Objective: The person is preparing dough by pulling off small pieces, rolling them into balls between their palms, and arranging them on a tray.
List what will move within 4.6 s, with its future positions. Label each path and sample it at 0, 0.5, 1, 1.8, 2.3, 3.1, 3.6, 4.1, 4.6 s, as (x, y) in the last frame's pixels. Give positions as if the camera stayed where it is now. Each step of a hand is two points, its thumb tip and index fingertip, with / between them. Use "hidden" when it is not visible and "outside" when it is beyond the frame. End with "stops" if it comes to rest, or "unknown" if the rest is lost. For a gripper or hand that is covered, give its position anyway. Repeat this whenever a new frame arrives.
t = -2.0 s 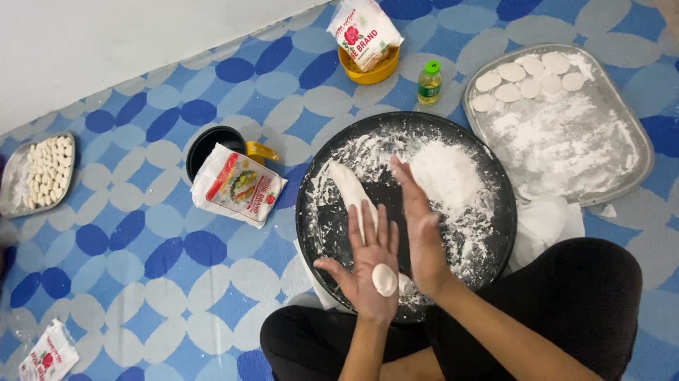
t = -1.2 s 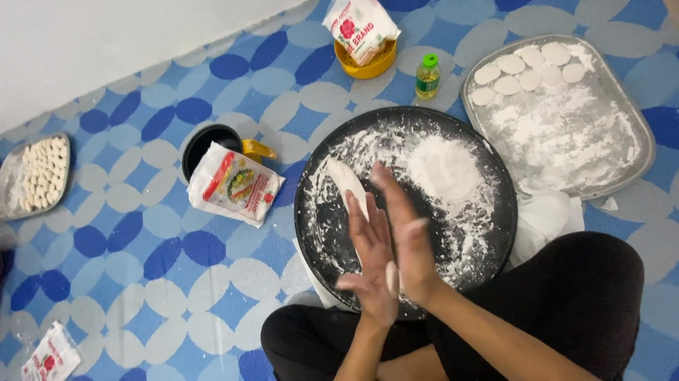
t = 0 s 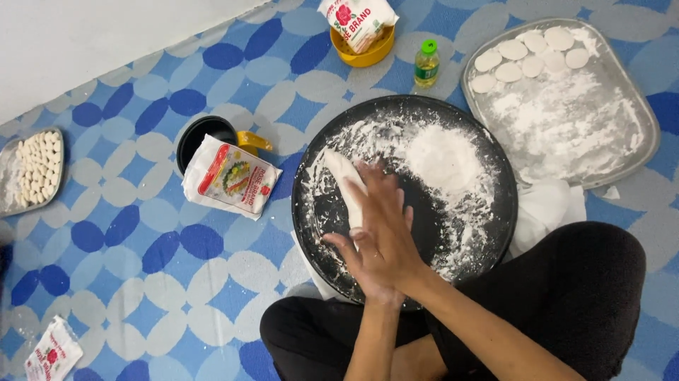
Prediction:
small white dough piece: hidden hidden (378, 256) (389, 267) (396, 274) hidden hidden (368, 263) hidden
left hand: (314, 243)/(361, 194) (339, 241)/(373, 215) (310, 242)/(357, 183) (329, 258)/(351, 189) (338, 250)/(382, 187) (326, 241)/(375, 187) (310, 235)/(358, 186) (307, 241)/(351, 197) (329, 228)/(373, 193)
right hand: (339, 225)/(343, 175) (349, 232)/(348, 172) (400, 186)/(379, 144) (399, 204)/(375, 147) (404, 191)/(374, 150) (342, 238)/(342, 198) (349, 251)/(348, 187) (353, 219)/(375, 149) (347, 247)/(336, 195)

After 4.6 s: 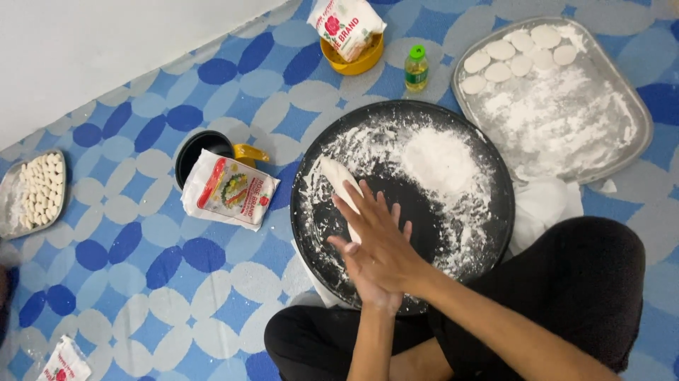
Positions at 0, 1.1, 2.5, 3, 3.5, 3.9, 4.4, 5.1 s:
small white dough piece: hidden (363, 255) (368, 259) (368, 262) (372, 266) (374, 269) (374, 252) (373, 253)
left hand: (325, 230)/(370, 192) (311, 233)/(354, 197) (314, 247)/(335, 210) (315, 240)/(360, 211) (319, 237)/(369, 209) (321, 238)/(373, 210) (327, 233)/(377, 210) (327, 237)/(377, 211)
right hand: (345, 248)/(333, 196) (379, 248)/(372, 218) (381, 243)/(369, 229) (377, 259)/(356, 240) (374, 267)/(350, 250) (374, 271)/(349, 254) (380, 283)/(353, 269) (387, 281)/(362, 274)

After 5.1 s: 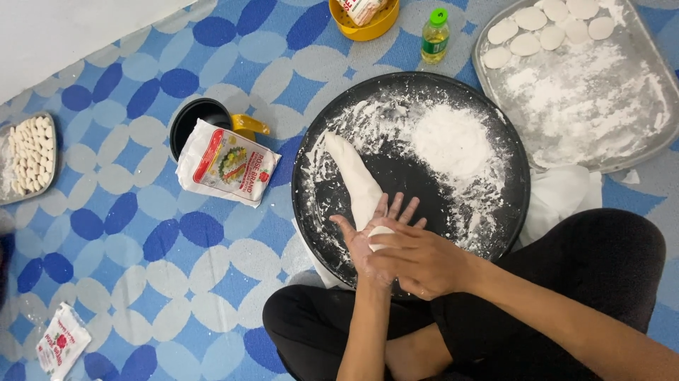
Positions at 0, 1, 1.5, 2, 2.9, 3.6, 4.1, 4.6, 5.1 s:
small white dough piece: (380, 238) (377, 247) (381, 254) (384, 253) (379, 253) (377, 246) (382, 249) (392, 249) (413, 226)
left hand: (331, 220)/(384, 193) (314, 232)/(365, 187) (319, 233)/(374, 191) (324, 240)/(369, 183) (325, 233)/(365, 193) (324, 227)/(356, 191) (331, 225)/(358, 194) (337, 216)/(369, 199) (406, 231)/(406, 223)
right hand: (396, 270)/(369, 262) (388, 260)/(389, 221) (389, 269)/(388, 229) (387, 278)/(399, 231) (381, 277)/(374, 230) (383, 263)/(383, 222) (385, 256)/(381, 228) (392, 249)/(388, 232) (421, 231)/(415, 216)

